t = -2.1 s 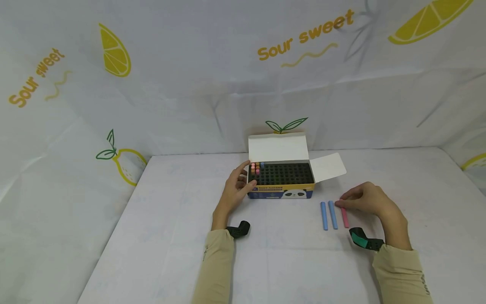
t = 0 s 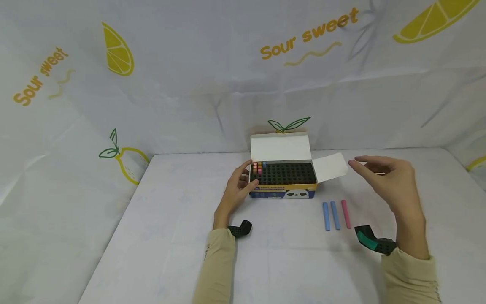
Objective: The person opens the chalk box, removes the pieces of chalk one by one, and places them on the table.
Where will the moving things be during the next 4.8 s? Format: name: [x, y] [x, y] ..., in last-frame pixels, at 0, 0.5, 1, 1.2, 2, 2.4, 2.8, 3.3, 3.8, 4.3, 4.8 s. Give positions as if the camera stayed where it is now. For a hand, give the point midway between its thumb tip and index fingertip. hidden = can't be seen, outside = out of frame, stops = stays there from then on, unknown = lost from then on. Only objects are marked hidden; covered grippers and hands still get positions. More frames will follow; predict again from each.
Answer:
blue chalk stick: [265, 165] [265, 165] [265, 165] [265, 165] hidden hidden [263, 162] [264, 158] [272, 164] [286, 170] [300, 176]
right hand: [362, 164] [319, 157] [281, 160] [272, 162] [270, 165] [269, 163] [267, 157] [267, 152] [277, 155] [292, 163] [306, 167]

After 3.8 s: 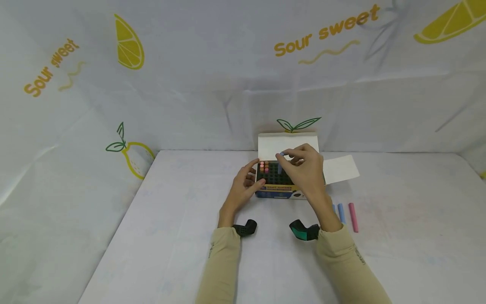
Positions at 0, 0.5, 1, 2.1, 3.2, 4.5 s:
blue chalk stick: [280, 164] [296, 171] [310, 177] [363, 209] [366, 216] [364, 216]
right hand: [286, 156] [301, 163] [316, 169] [367, 197] [368, 205] [375, 196]

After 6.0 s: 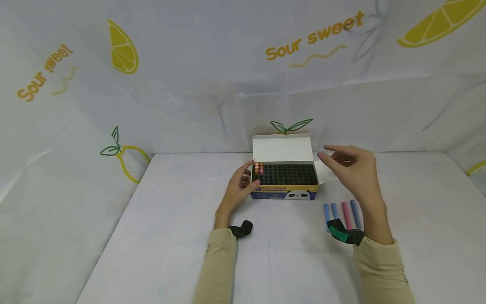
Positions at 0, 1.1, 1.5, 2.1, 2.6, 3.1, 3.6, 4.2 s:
pink chalk stick: [261, 172] [261, 172] [261, 172] [261, 171] [261, 168] [261, 166] [264, 165] [275, 172]
right hand: [329, 152] [268, 167] [267, 172] [266, 171] [265, 168] [265, 163] [269, 160] [281, 166]

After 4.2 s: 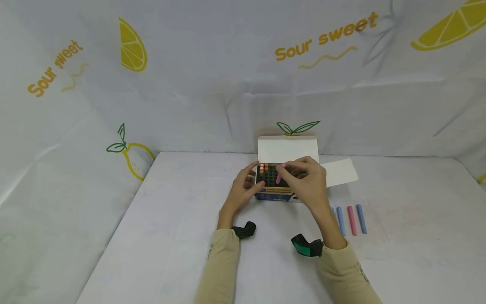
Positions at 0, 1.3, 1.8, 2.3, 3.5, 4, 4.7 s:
pink chalk stick: [280, 174] [330, 182] [356, 192] [374, 213] stops
right hand: [287, 168] [336, 178] [361, 186] [381, 205] [375, 204] stops

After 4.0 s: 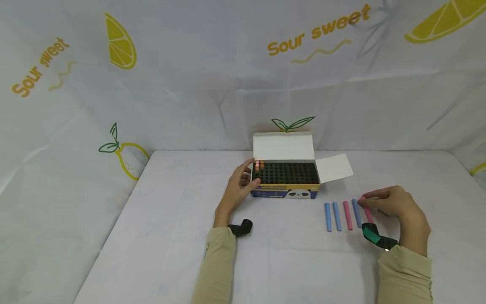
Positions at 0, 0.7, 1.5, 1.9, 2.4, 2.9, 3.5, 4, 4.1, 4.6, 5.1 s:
right hand: [370, 200] [372, 199] [383, 181] [375, 172] [366, 168] [342, 162] [291, 160] [267, 167] [267, 167] [268, 169] [266, 161]

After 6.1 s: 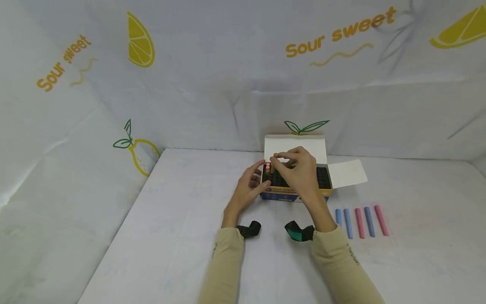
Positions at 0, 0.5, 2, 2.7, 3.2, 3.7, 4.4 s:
orange chalk stick: [274, 164] [281, 173] [347, 187] [392, 210] [395, 217] stops
right hand: [280, 158] [288, 167] [354, 181] [404, 201] [404, 210] [400, 209] [395, 209]

